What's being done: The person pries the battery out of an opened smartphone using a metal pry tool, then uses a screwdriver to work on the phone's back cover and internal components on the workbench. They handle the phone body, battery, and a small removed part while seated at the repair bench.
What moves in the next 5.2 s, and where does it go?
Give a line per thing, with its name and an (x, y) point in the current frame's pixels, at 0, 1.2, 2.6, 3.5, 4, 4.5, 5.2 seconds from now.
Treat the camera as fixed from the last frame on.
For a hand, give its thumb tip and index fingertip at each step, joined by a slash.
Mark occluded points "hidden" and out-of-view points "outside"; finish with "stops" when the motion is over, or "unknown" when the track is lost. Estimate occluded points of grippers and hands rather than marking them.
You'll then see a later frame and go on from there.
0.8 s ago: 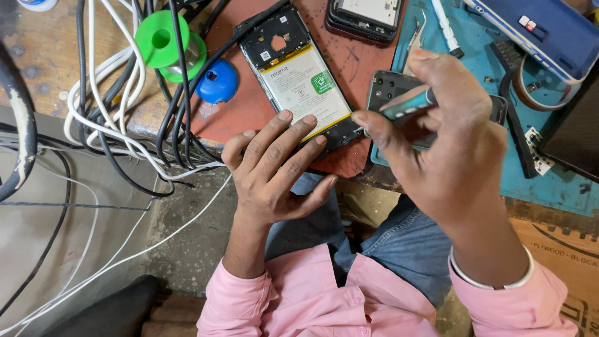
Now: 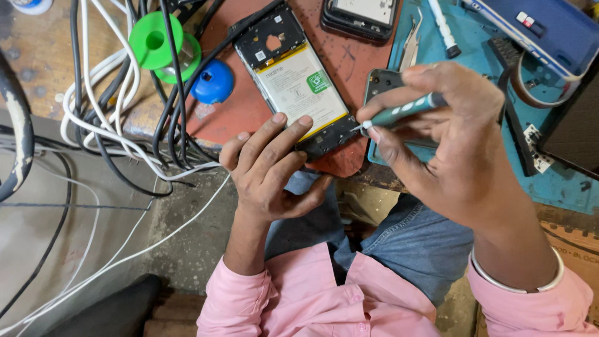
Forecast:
teal precision screwdriver: (401, 112) (532, 98) (421, 140) (410, 138) (410, 138) (411, 139) (396, 149)
left hand: (325, 168)/(299, 159) (325, 168)/(297, 155) (334, 138)/(321, 129) (311, 167)/(304, 169) stops
right hand: (372, 127)/(426, 66) (491, 113)/(594, 96) (390, 139)/(478, 122) (381, 137)/(455, 111) (381, 138)/(454, 113) (382, 138)/(454, 115) (359, 148)/(425, 107)

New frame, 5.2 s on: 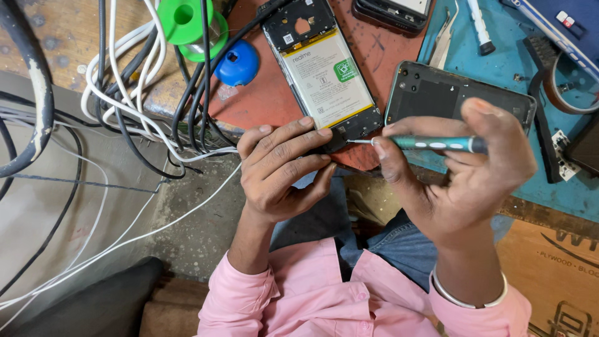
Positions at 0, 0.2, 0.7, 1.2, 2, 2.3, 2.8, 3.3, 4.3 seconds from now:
teal precision screwdriver: (426, 143) (398, 134) (405, 122) (385, 122) (381, 122) (432, 134) (406, 144) (410, 132) (340, 118)
left hand: (331, 159)/(324, 159) (330, 158)/(324, 158) (331, 156)/(323, 158) (326, 166)/(310, 160) (328, 165)/(311, 157) (328, 166)/(312, 157) (327, 169)/(312, 161) (341, 175)/(303, 147) (336, 158)/(319, 155)
right hand: (385, 141)/(466, 100) (383, 151)/(432, 94) (361, 139)/(407, 79) (358, 134)/(408, 74) (353, 142)/(393, 86) (385, 146)/(485, 92) (369, 153)/(451, 103) (370, 151)/(483, 93) (334, 138)/(370, 73)

